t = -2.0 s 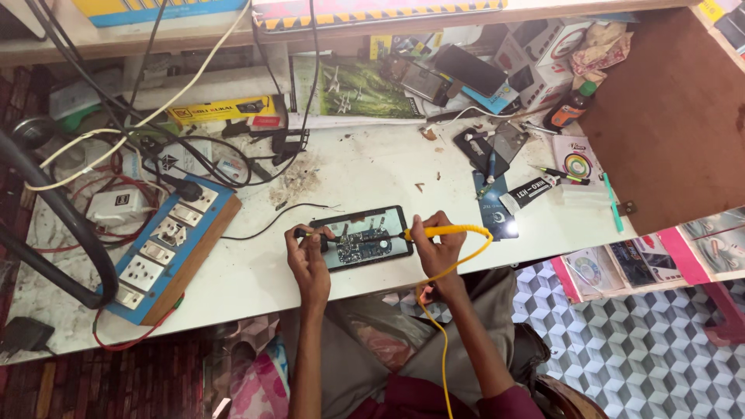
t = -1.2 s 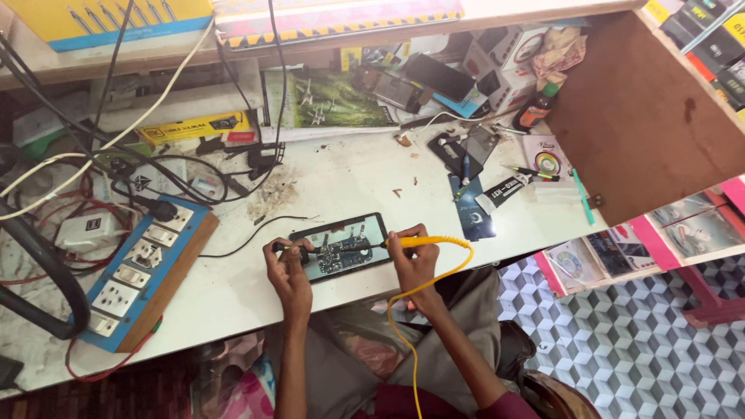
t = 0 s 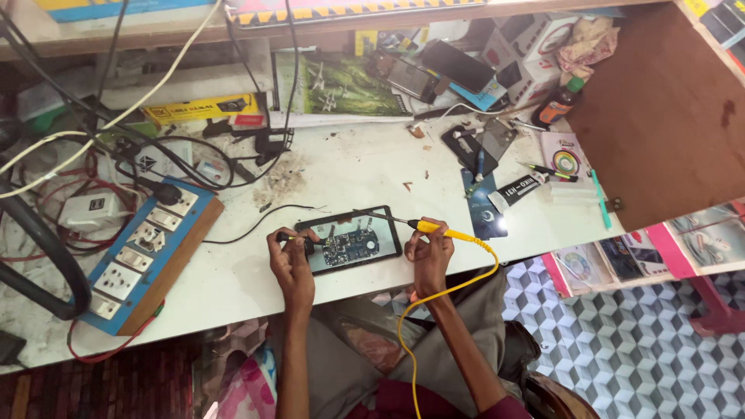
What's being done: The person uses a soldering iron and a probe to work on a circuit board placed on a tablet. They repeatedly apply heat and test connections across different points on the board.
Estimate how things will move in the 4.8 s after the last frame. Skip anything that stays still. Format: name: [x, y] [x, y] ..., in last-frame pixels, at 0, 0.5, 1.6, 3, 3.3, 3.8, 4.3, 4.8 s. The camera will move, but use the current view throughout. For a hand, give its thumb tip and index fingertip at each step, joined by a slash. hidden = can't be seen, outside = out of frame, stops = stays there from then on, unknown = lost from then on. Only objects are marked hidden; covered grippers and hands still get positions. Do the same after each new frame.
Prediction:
yellow soldering iron: [428, 227] [435, 237] [444, 243] [440, 254] [432, 251] stops
right hand: [445, 227]/[424, 222] [438, 230]/[426, 231] [448, 235]/[437, 240] [437, 243]/[436, 253] [428, 240]/[430, 249] [424, 240]/[426, 249] stops

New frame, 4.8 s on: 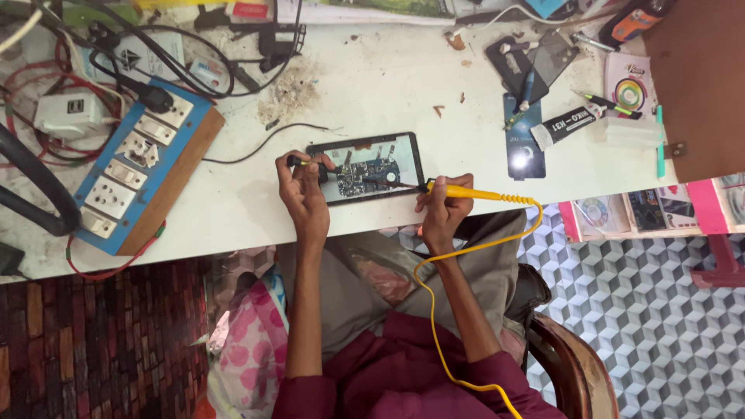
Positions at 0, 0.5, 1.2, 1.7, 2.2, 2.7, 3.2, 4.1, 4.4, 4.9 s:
yellow soldering iron: [449, 190] [442, 187] [444, 176] [437, 178] [440, 177] [444, 177] [448, 182] [437, 169] [422, 152] [414, 148]
right hand: [442, 177]/[446, 187] [436, 176]/[440, 184] [438, 163]/[436, 173] [428, 167]/[428, 176] [426, 165]/[428, 173] [434, 167]/[436, 176] [443, 169]/[442, 182] [423, 157]/[423, 170] [400, 146]/[410, 154] [392, 142]/[403, 154]

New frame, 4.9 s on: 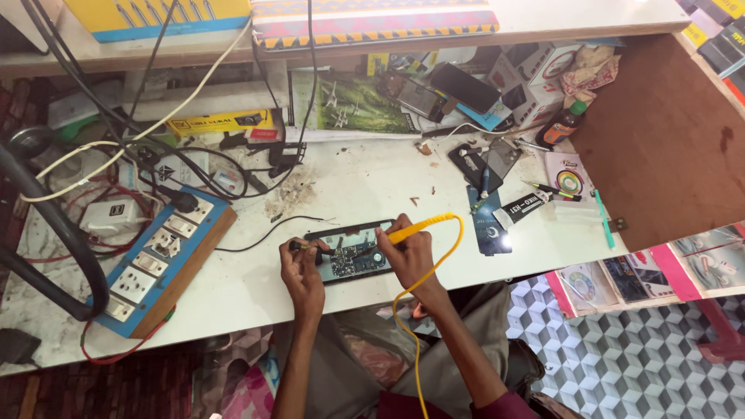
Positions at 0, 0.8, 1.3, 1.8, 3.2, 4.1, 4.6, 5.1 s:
yellow soldering iron: [398, 235] [410, 253] [442, 248] [431, 260] [432, 260] [424, 269] [389, 242] [405, 236]
right hand: [378, 231]/[388, 241] [389, 250]/[393, 252] [438, 235]/[436, 248] [426, 250]/[424, 261] [424, 249]/[424, 259] [410, 257]/[417, 263] [367, 238]/[381, 243] [385, 231]/[399, 235]

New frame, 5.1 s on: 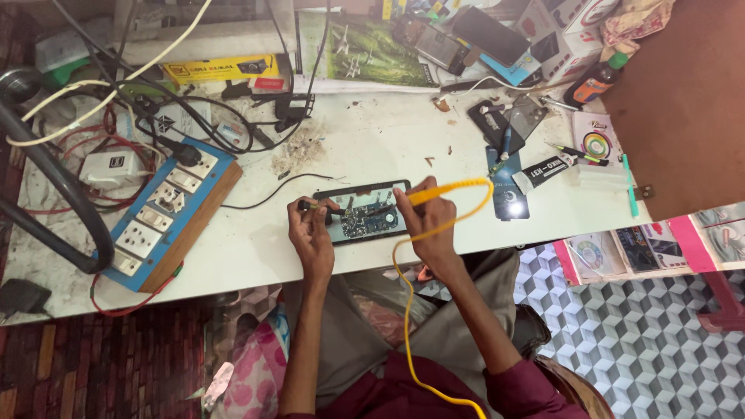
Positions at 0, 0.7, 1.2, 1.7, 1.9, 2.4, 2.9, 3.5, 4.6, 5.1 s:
yellow soldering iron: [417, 198] [442, 209] [442, 215] [444, 211] [444, 210] [446, 212] [442, 211] [445, 217] stops
right hand: [396, 192]/[411, 197] [430, 193]/[431, 207] [438, 202]/[435, 215] [439, 200]/[437, 213] [438, 197]/[436, 211] [440, 197]/[439, 212] [436, 197]/[435, 212] [438, 202]/[437, 216] stops

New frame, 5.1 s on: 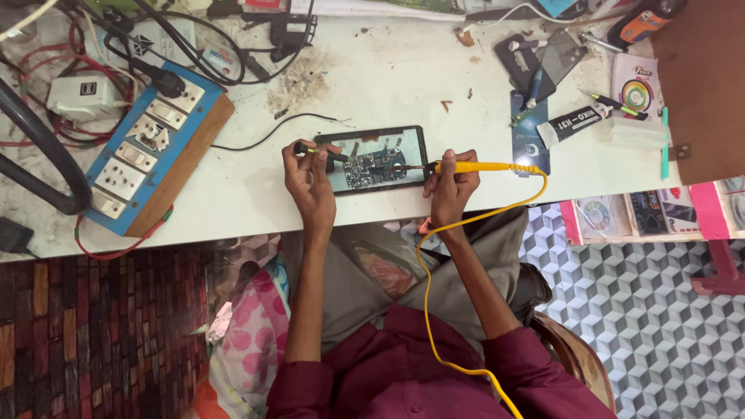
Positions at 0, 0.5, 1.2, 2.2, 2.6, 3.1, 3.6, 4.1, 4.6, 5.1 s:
yellow soldering iron: [458, 168] [456, 167] [455, 168] [467, 196] [442, 196] [462, 174] [696, 150] [498, 140] [469, 119] [472, 126]
black and green probe: [318, 152] [317, 153] [317, 153] [311, 154] [309, 160] [307, 153] [325, 159] [339, 150] [353, 141] [366, 132]
small blue circuit board: [375, 168] [375, 168] [375, 168] [375, 168] [373, 164] [369, 160] [374, 150] [387, 143] [397, 155] [388, 128]
left hand: [323, 150]/[314, 144] [322, 151]/[313, 148] [322, 150]/[314, 146] [313, 153]/[305, 149] [314, 158]/[308, 155] [314, 147]/[323, 148] [376, 170]/[360, 153] [384, 164]/[377, 135] [386, 168]/[379, 128] [385, 137]/[361, 139]
right hand: [451, 151]/[450, 167] [451, 152]/[450, 169] [450, 154]/[448, 170] [467, 180]/[464, 194] [427, 177]/[432, 186] [472, 165]/[454, 176] [715, 156]/[740, 167] [507, 129]/[490, 135] [468, 111]/[462, 116] [467, 114]/[461, 118]

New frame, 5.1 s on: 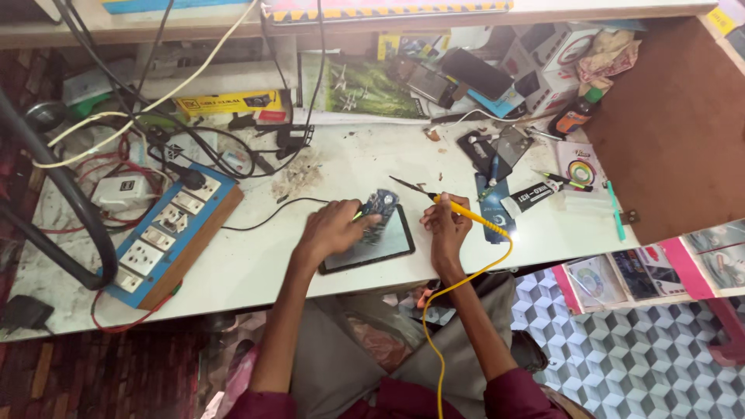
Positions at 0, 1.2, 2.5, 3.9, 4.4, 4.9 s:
yellow soldering iron: [452, 206] [450, 227] [461, 229] [461, 225] [454, 218] [453, 217]
black and green probe: [359, 215] [324, 224] [333, 219] [333, 214] stops
small blue circuit board: [377, 211] [374, 229] stops
left hand: [375, 219]/[354, 222] [313, 217]/[325, 217] [327, 210]/[337, 212] [318, 209]/[330, 211] [321, 206]/[335, 209] [322, 203]/[334, 205]
right hand: [447, 197]/[442, 200] [448, 212]/[441, 226] [460, 215]/[450, 226] [466, 211]/[452, 220] [456, 205]/[445, 215] [454, 204]/[443, 214]

